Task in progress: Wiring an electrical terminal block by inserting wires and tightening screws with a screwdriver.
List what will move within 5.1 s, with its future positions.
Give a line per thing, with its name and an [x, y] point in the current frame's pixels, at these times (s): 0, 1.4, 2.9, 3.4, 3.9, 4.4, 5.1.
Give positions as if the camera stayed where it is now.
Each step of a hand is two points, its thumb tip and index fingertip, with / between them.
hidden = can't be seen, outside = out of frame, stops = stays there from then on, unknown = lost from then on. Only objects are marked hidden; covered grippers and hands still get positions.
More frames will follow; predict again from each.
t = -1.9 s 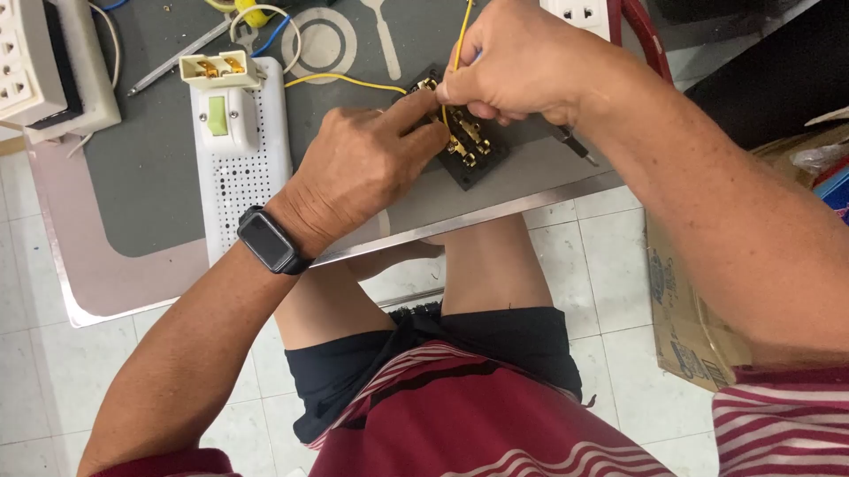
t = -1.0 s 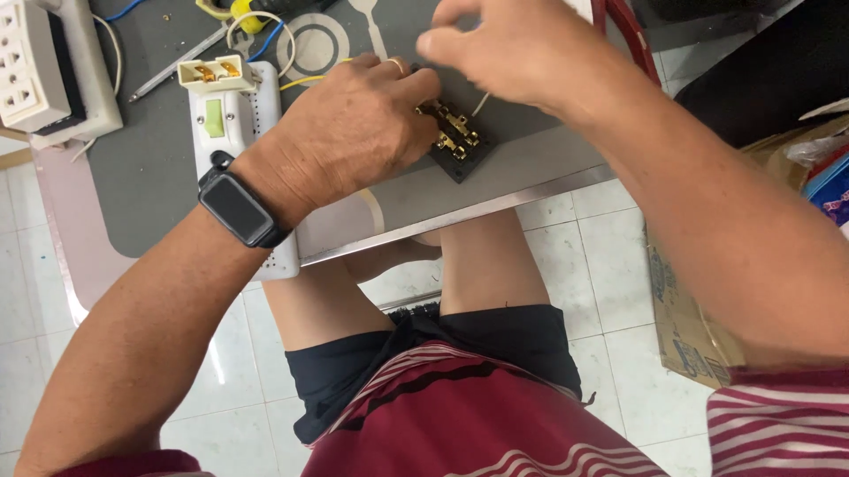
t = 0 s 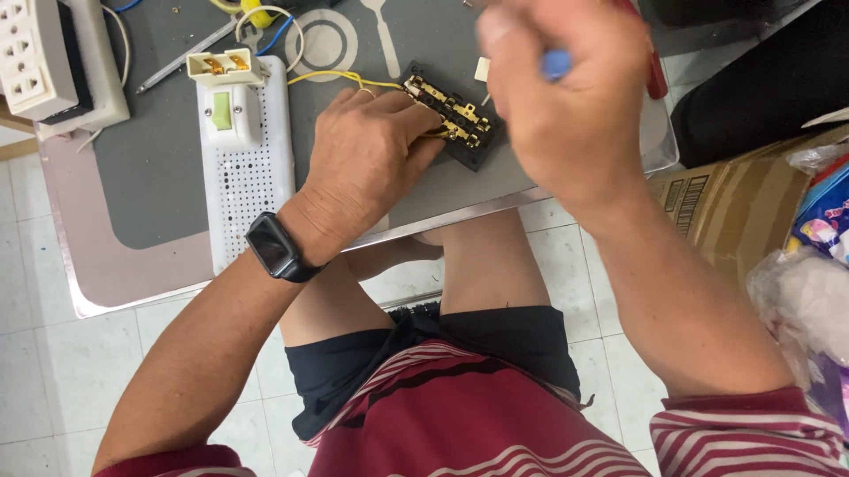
black terminal block with brass contacts: [450, 115] [431, 107] stops
black screwdriver with blue cap: [554, 65] [496, 145] [479, 156] [486, 148] [481, 100] [462, 102] [468, 34]
short yellow wire: [361, 82] [442, 134] [445, 132] [446, 130] [322, 174] stops
left hand: [436, 136]/[427, 130] [428, 147]/[436, 149] [436, 157]/[437, 139] [442, 138]/[436, 155] [426, 136]/[412, 158] stops
right hand: [502, 16]/[513, 100] [462, 127]/[457, 131] [461, 129]/[460, 146] [466, 134]/[453, 135] outside/[508, 70] outside/[465, 32] [432, 37]/[401, 48]

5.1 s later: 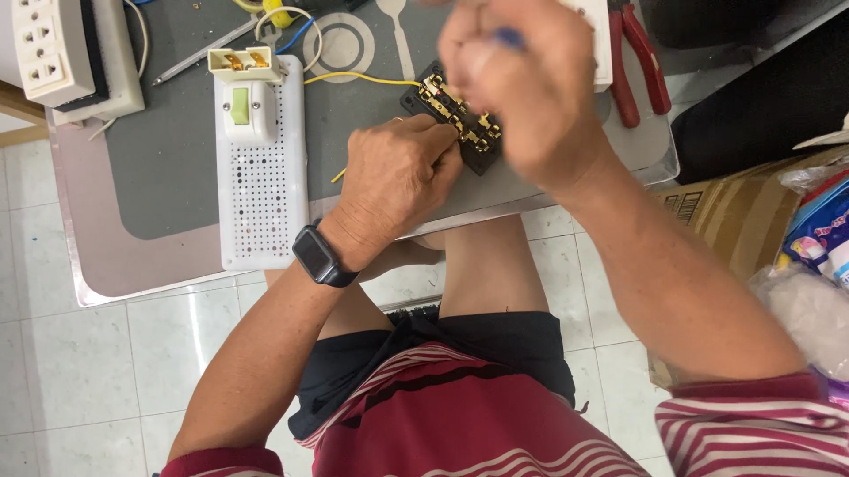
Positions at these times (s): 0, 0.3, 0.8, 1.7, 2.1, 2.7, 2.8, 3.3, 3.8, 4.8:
black terminal block with brass contacts: [454, 114] [453, 119] [460, 119] [476, 138] [472, 141] [467, 135] [470, 137] [468, 147] [468, 148] [443, 107]
black screwdriver with blue cap: [501, 46] [477, 61] [481, 52] [495, 63] [492, 65] [485, 69] [489, 69] hidden hidden hidden
short yellow wire: [340, 175] [336, 178] [334, 156] hidden hidden hidden hidden hidden hidden [425, 110]
left hand: [439, 142]/[427, 164] [437, 141]/[423, 164] [437, 133]/[432, 150] [454, 127]/[451, 137] [453, 125]/[453, 133] [449, 117]/[453, 132] [449, 120]/[452, 132] [456, 126]/[466, 130] [436, 119]/[440, 137] [528, 177]/[540, 140]
right hand: [468, 48]/[436, 56] [448, 41]/[483, 48] [502, 47]/[507, 45] [483, 74]/[536, 62] unknown

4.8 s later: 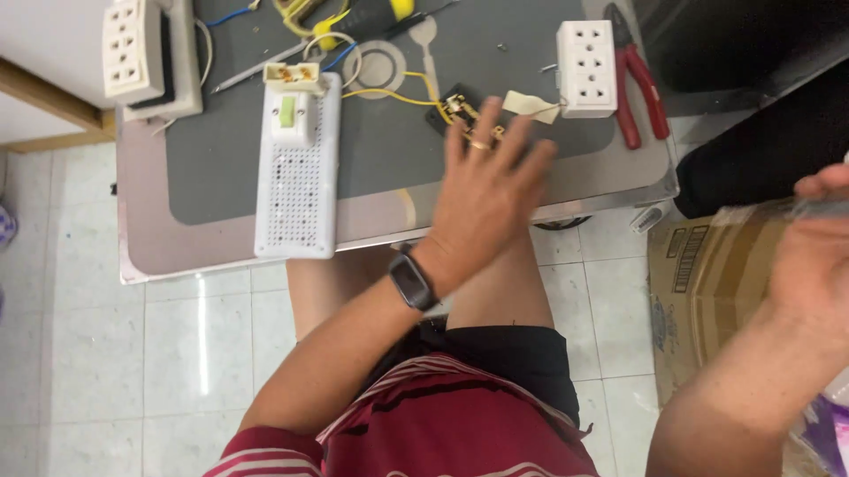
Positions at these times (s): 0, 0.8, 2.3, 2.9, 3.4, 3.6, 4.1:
black terminal block with brass contacts: [460, 117] [444, 137] [465, 161] stops
black screwdriver with blue cap: hidden [493, 124] [632, 38] [629, 96] [542, 105] [539, 104] [530, 108]
short white wire: hidden [479, 91] [479, 147] stops
small metal screw: [501, 46] [501, 46] [501, 46] [479, 55] [457, 63] [455, 61] [448, 61]
left hand: [534, 186]/[545, 152] [454, 202]/[459, 204] [457, 108]/[465, 99] [472, 49]/[473, 57] [447, 59]/[449, 41] [445, 60]/[445, 43] [437, 59]/[432, 43]

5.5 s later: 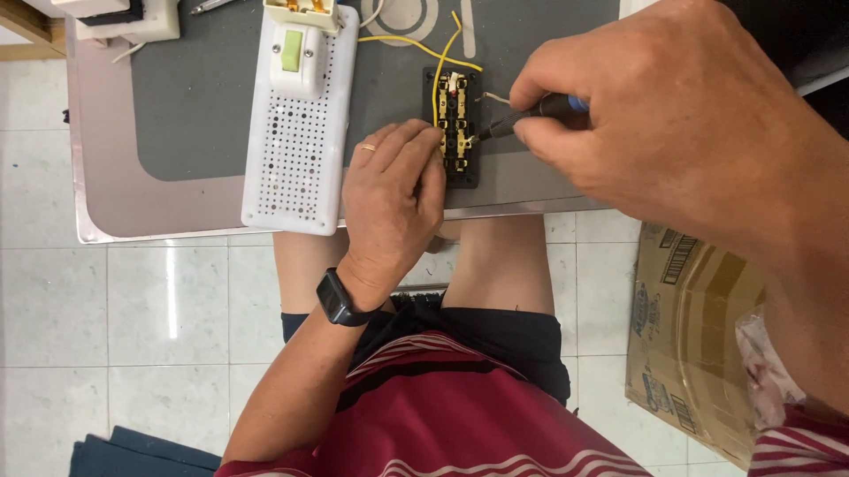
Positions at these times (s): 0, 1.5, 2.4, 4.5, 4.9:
black terminal block with brass contacts: [454, 127] [449, 124] [447, 127] [456, 129] [479, 125]
black screwdriver with blue cap: [533, 114] [507, 104] [478, 115] hidden [730, 70]
left hand: [431, 146]/[440, 132] [430, 148]/[440, 138] [430, 148]/[439, 137] [428, 152]/[438, 135] [495, 93]/[496, 77]
right hand: [549, 106]/[532, 113] [506, 98]/[526, 116] [515, 106]/[508, 119] unknown

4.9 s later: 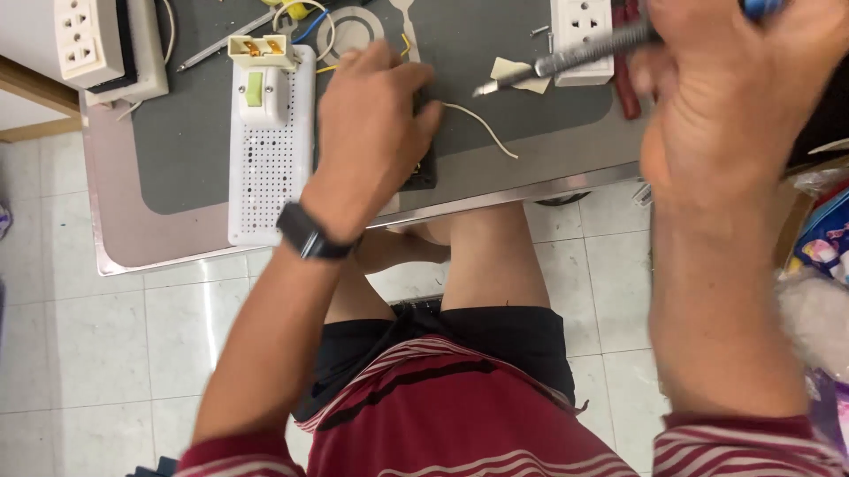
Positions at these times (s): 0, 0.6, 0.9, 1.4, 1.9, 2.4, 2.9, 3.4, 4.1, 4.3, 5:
black terminal block with brass contacts: [423, 166] [423, 166] [423, 166] [423, 166] [423, 166] [423, 166] [408, 132] stops
black screwdriver with blue cap: [604, 46] [526, 199] [499, 175] [490, 179] [488, 178] [510, 194] [467, 217] [453, 219] [446, 217] [446, 214] [452, 210]
short white wire: [482, 122] [456, 60] [453, 88] [445, 85] [452, 71] [474, 112] [448, 199] [441, 203] [434, 200] [433, 198] [437, 193]
left hand: [428, 100]/[427, 86] [423, 72]/[405, 101] [415, 142]/[412, 140] [408, 139]/[390, 152] [406, 152]/[391, 188] [398, 167]/[396, 191] [390, 127]/[395, 130] [394, 157]/[404, 138] [397, 160]/[413, 135] [397, 160]/[414, 133] [403, 161]/[415, 135]
right hand: outside [489, 69]/[452, 114] [430, 101]/[445, 133] [427, 108]/[434, 139] [427, 97]/[435, 126] [449, 132]/[453, 149] [443, 181]/[453, 201] [432, 186]/[440, 199] [425, 187]/[434, 202] [424, 186]/[433, 201] [431, 182]/[437, 197]

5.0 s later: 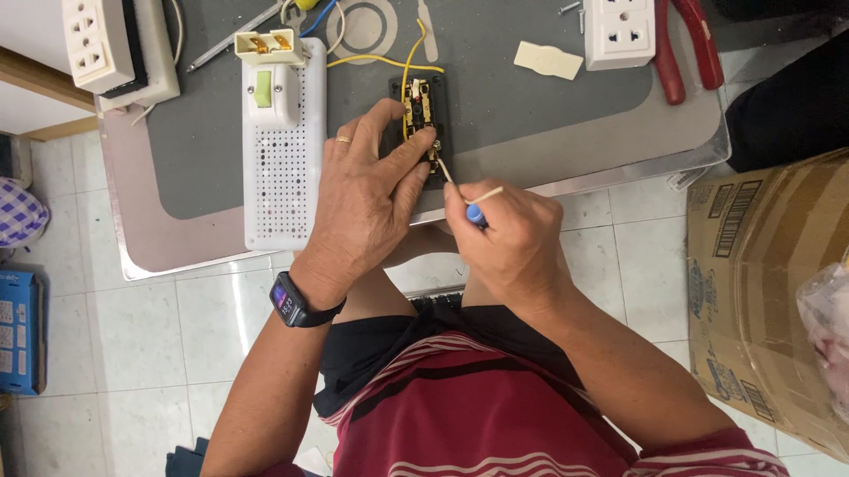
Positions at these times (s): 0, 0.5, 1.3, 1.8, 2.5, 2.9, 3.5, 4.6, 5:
black terminal block with brass contacts: [423, 127] [422, 127] [416, 130] [423, 156] [428, 155] [422, 152] stops
black screwdriver with blue cap: [475, 215] [501, 148] [449, 76] [445, 71] [478, 143] [473, 150] [490, 64] [443, 87] [447, 100]
short white wire: [459, 196] [485, 137] [436, 69] [422, 51] [394, 38] [395, 52] [431, 27] stops
left hand: [422, 163]/[434, 134] [418, 162]/[433, 133] [415, 163]/[426, 136] [416, 135]/[457, 118] [413, 122]/[410, 142] [425, 122]/[414, 150] [433, 131]/[433, 137] [427, 124]/[426, 139] [424, 121]/[420, 141]
right hand: [452, 185]/[458, 201] [488, 129]/[497, 145] [419, 94]/[441, 121] [421, 100]/[450, 116] [445, 157]/[444, 139] [446, 146]/[449, 156] outside [441, 13]/[434, 39] [449, 33]/[444, 59]

